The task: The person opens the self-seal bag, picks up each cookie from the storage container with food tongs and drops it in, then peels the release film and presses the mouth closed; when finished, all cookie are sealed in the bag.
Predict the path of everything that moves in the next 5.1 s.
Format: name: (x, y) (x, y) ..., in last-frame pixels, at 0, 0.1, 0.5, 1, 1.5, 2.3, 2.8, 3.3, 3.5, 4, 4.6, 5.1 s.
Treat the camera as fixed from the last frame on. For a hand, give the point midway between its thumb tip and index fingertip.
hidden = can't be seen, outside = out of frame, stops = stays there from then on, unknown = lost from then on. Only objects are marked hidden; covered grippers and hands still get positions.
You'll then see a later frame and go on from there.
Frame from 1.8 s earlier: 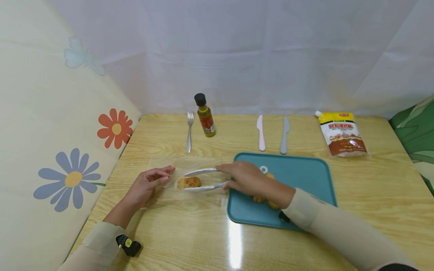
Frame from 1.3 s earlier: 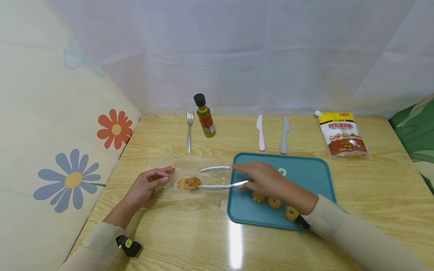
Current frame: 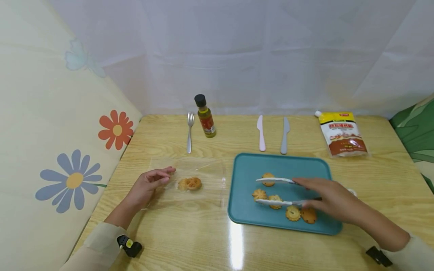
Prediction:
white and steel food tongs: (302, 192) (308, 192) (325, 190) (334, 192) (343, 198) (354, 206) (355, 203) (354, 203) (354, 203) (352, 198) (329, 189) (302, 181)
brown chocolate chip cookie: (309, 215) (309, 215) (309, 215) (309, 215) (309, 215) (312, 218) (310, 213) (309, 209) (309, 209) (307, 203) (287, 194) (261, 187)
right hand: (280, 191) (286, 191) (304, 189) (311, 190) (320, 196) (331, 205) (331, 201) (331, 202) (331, 202) (329, 197) (306, 189) (279, 181)

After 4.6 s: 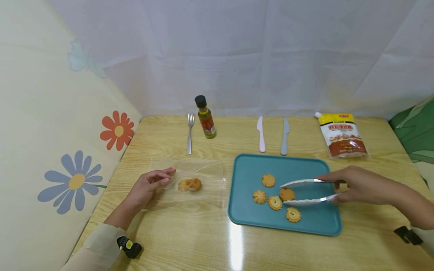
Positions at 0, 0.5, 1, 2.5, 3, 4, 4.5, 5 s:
white and steel food tongs: (330, 190) (302, 182) (266, 175) (225, 179) (240, 180) (298, 190) (325, 198) (333, 204)
brown chocolate chip cookie: (288, 195) (262, 188) (229, 183) (193, 184) stops
right hand: (307, 190) (280, 182) (246, 177) (208, 177) (223, 178) (277, 189) (301, 197) (310, 202)

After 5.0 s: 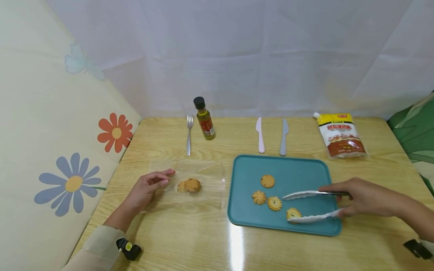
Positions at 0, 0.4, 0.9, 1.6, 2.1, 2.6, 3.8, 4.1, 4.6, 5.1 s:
white and steel food tongs: (332, 204) (335, 205) (336, 202) (334, 195) (319, 185) (297, 176) (234, 173) stops
pale yellow scalloped cookie: (294, 215) (294, 215) (294, 210) (292, 203) (278, 194) (261, 186) (208, 184) stops
right hand: (309, 202) (312, 203) (312, 201) (311, 195) (297, 185) (277, 178) (221, 171) (219, 173) (219, 172) (223, 171)

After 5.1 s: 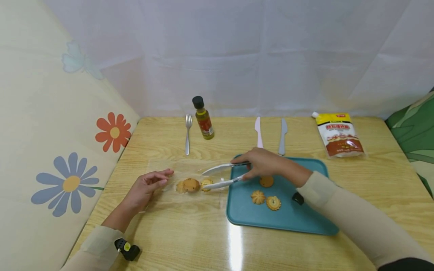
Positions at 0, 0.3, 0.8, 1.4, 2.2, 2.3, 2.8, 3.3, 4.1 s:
white and steel food tongs: (236, 172) (245, 172) (264, 174) (285, 177) (301, 178) (301, 178) (300, 177) (300, 177) (289, 176)
round golden chip cookie: (267, 181) (267, 181) (267, 181) (267, 181) (267, 181) (267, 181) (268, 178) (267, 179) (256, 178)
right hand: (222, 171) (228, 172) (246, 175) (268, 177) (282, 177) (282, 177) (282, 177) (282, 177) (270, 176)

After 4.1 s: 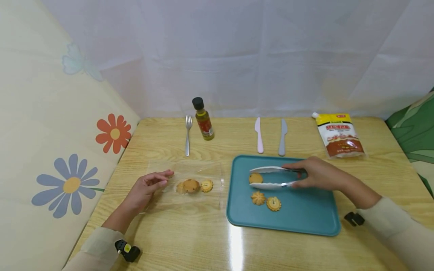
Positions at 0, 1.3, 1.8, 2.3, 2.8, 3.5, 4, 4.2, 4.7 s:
white and steel food tongs: (289, 177) (247, 175) (235, 176) (235, 176) (237, 175) (251, 180) (268, 186) (275, 188) (290, 193)
round golden chip cookie: (256, 179) (217, 182) (207, 184) stops
right hand: (270, 176) (230, 175) (218, 175) (217, 175) (219, 174) (234, 179) (250, 185) (257, 188) (270, 192)

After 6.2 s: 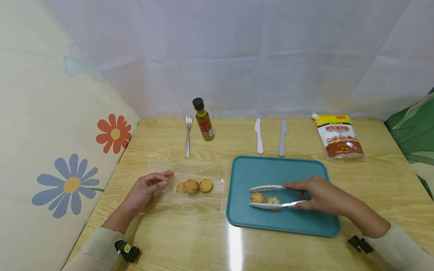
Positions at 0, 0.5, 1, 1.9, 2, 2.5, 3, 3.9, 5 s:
white and steel food tongs: (292, 196) (288, 192) (277, 187) (250, 176) (246, 176) (232, 177) (232, 177) (242, 180) (278, 189)
flower-shaped golden cookie: (258, 198) (255, 195) (245, 191) (219, 183) (215, 183) (206, 183) stops
right hand: (272, 195) (269, 192) (258, 186) (232, 176) (228, 176) (216, 176) (215, 176) (226, 179) (260, 188)

